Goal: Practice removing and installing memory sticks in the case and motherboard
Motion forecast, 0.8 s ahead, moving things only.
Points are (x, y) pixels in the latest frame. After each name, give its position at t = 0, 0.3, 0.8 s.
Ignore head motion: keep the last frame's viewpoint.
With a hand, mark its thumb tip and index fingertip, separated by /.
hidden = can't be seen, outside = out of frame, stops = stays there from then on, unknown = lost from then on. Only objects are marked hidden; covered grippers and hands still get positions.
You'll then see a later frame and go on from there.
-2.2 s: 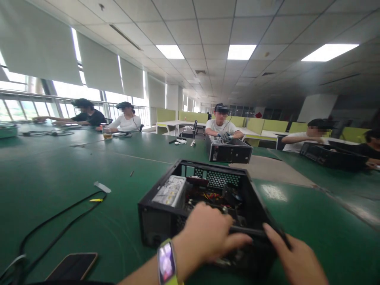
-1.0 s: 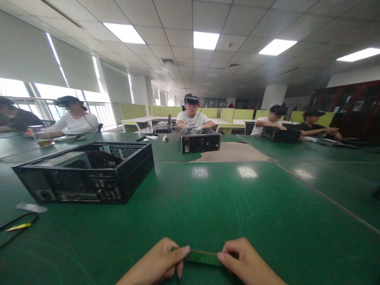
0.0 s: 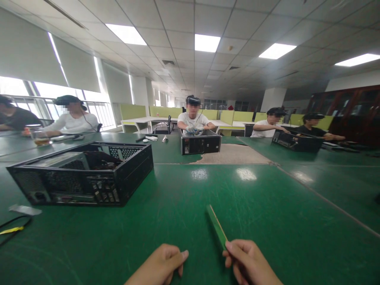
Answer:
green RAM stick: (218, 228) (222, 220) (219, 231)
right hand: (228, 238)/(224, 257) (228, 241)/(221, 255) (221, 247)/(222, 268)

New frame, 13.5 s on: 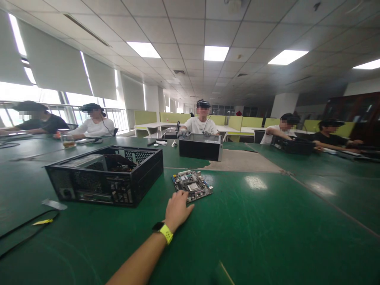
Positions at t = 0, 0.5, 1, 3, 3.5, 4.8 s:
green RAM stick: hidden hidden (273, 243) hidden hidden (294, 245)
loose motherboard: (192, 184) (195, 192) (233, 279) (232, 260) (235, 278) (234, 281)
left hand: (191, 204)/(189, 194) (199, 212)/(198, 210) (185, 273)/(200, 248) (199, 280)/(208, 246) (212, 236)/(210, 218) (196, 214)/(185, 228)

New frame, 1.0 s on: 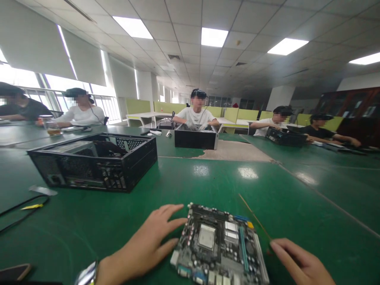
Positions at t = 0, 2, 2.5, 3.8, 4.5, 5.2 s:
green RAM stick: (255, 218) hidden hidden (273, 218) (225, 213) (221, 214)
loose motherboard: (218, 247) (220, 233) (221, 245) stops
left hand: (175, 244)/(190, 223) (189, 250)/(198, 222) (201, 213)/(200, 198) (187, 194)/(176, 207) (210, 217)/(212, 210) (208, 215)/(209, 217)
right hand: (269, 247)/(266, 252) (240, 211)/(237, 215) (258, 207)/(247, 206) (278, 188)/(272, 200) (245, 215)/(237, 215) (240, 220)/(235, 222)

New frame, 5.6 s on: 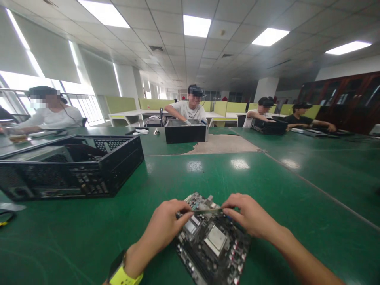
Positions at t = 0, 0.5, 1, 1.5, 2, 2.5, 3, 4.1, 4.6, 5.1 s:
open black computer case: (72, 166) (72, 166) (72, 166) (72, 166) (72, 166) (72, 166) (72, 166) (72, 166) (73, 164) (112, 180)
green RAM stick: (207, 211) (205, 210) (205, 218) (209, 213) (203, 208) (205, 216) (199, 220) hidden hidden hidden
loose motherboard: (211, 239) (211, 241) (215, 240) (211, 253) (208, 255) (208, 255) (208, 261) (254, 207) (276, 186) (280, 181)
left hand: (191, 214)/(192, 216) (190, 213)/(190, 215) (189, 222)/(189, 227) (197, 225)/(194, 225) (198, 210)/(197, 212) (195, 211)/(197, 213) (186, 220)/(186, 220) (161, 175)/(160, 171) (111, 158)/(101, 163) (182, 183)/(170, 184)
right hand: (225, 211)/(222, 213) (224, 210)/(219, 211) (222, 214)/(219, 220) (222, 203)/(221, 206) (210, 215)/(211, 222) (217, 223)/(215, 222) (212, 226)/(210, 224) (259, 189)/(258, 192) (282, 176)/(286, 180) (229, 163)/(227, 161)

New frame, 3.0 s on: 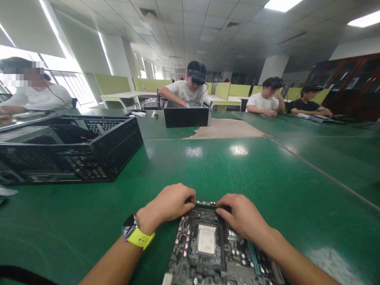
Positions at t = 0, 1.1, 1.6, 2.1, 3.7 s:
open black computer case: (70, 149) (70, 149) (59, 145) (106, 166) (204, 204)
loose motherboard: (220, 249) (260, 192) (280, 173) (300, 169) (300, 169)
left hand: (191, 206)/(192, 206) (164, 160)/(161, 155) (105, 141)/(95, 145) (188, 168)/(174, 170) (207, 161)/(201, 158)
right hand: (219, 211)/(216, 210) (265, 175)/(263, 177) (288, 162)/(291, 166) (241, 148)/(237, 146) (220, 210)/(221, 197)

